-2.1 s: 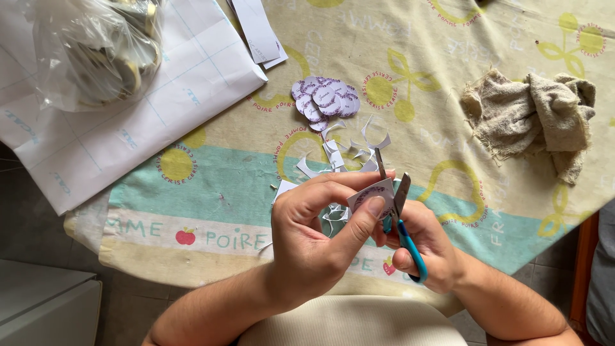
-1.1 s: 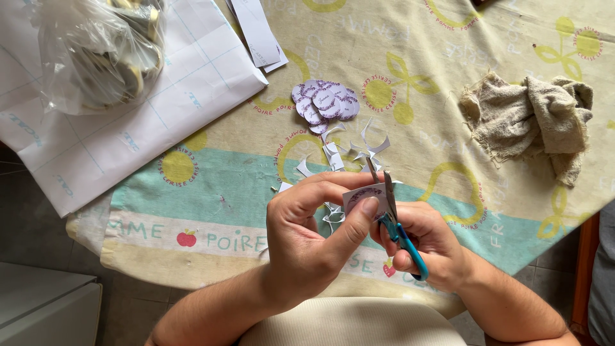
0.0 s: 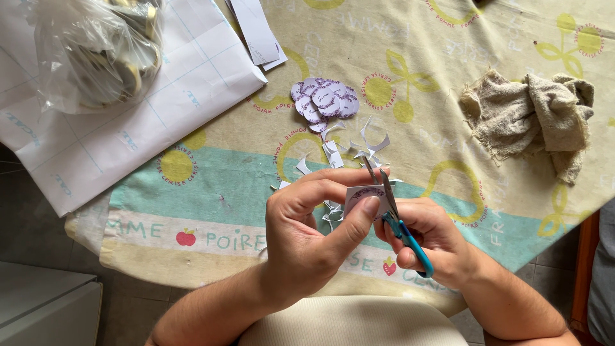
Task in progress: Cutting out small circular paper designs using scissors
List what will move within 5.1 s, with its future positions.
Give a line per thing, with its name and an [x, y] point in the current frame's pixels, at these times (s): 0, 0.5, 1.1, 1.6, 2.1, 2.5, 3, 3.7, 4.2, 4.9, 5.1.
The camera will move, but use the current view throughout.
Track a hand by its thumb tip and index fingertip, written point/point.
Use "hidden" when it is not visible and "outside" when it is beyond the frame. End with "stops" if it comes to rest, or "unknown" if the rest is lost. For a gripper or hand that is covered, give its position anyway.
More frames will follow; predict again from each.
teal-handled scissors: [390, 210] [388, 209] [388, 209] [385, 208] [390, 214] [390, 214] [394, 220] [397, 223] [393, 219] [390, 217] [389, 216]
small paper piece with purple circular design: [366, 200] [362, 199] [357, 198] [351, 195] [361, 202] [358, 200] [365, 208] [369, 209] [367, 201] stops
left hand: [374, 202]/[368, 215] [370, 201]/[367, 213] [369, 199]/[363, 212] [363, 196]/[358, 209] [374, 204]/[368, 217] [371, 203]/[363, 218] [381, 211]/[370, 227] [384, 213]/[372, 228] [374, 205]/[369, 224] [374, 204]/[369, 229] [375, 206]/[368, 229]
right hand: [403, 259]/[401, 251] [402, 260]/[404, 252] [402, 261]/[406, 250] [400, 261]/[403, 249] [403, 265]/[399, 252] [400, 265]/[400, 250] [407, 269]/[399, 252] [408, 272]/[391, 250] [401, 264]/[376, 243] [392, 261]/[373, 240] [393, 259]/[377, 242]

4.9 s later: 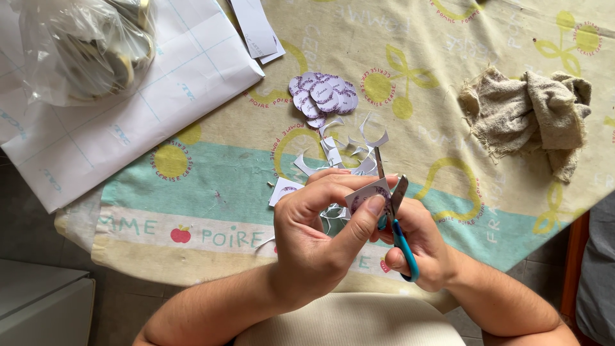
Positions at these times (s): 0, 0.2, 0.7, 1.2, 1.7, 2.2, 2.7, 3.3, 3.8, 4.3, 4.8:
teal-handled scissors: [391, 213] [390, 212] [391, 216] [398, 222] [400, 223] [393, 219] [396, 230] [400, 226] [396, 213] stops
small paper piece with purple circular design: [368, 196] [366, 195] [367, 199] [372, 206] [372, 207] [366, 204] [368, 217] [371, 211] [376, 199] [375, 199] [371, 200]
left hand: [376, 201]/[371, 226] [377, 203]/[371, 227] [378, 202]/[371, 227] [385, 210]/[368, 231] [386, 213]/[376, 230] [381, 208]/[375, 225] [384, 222]/[366, 238] [387, 220]/[386, 231] [377, 202]/[377, 221] [375, 202]/[374, 224] [376, 203]/[369, 223]
right hand: [394, 259]/[374, 236] [395, 256]/[377, 239] [396, 262]/[391, 248] [404, 269]/[386, 243] [405, 270]/[394, 248] [403, 269]/[397, 255] [406, 275]/[356, 227] [411, 274]/[399, 251] [399, 257]/[379, 232] [400, 257]/[385, 239] [401, 261]/[393, 247]

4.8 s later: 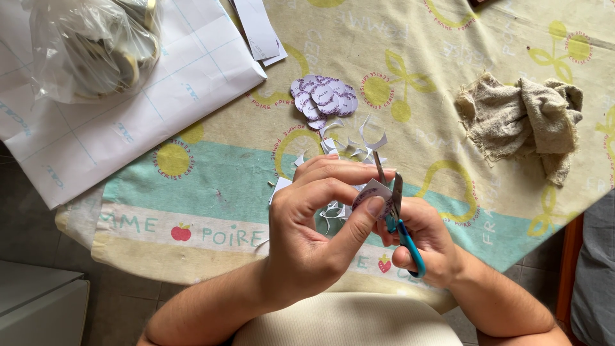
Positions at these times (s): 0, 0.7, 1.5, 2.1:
left hand: [377, 197]/[371, 217] [382, 201]/[375, 206] [383, 204]/[370, 222] [388, 203]/[380, 210]
right hand: [400, 255]/[392, 244] [393, 259]/[381, 246] [399, 261]/[374, 234] [404, 256]/[370, 231]

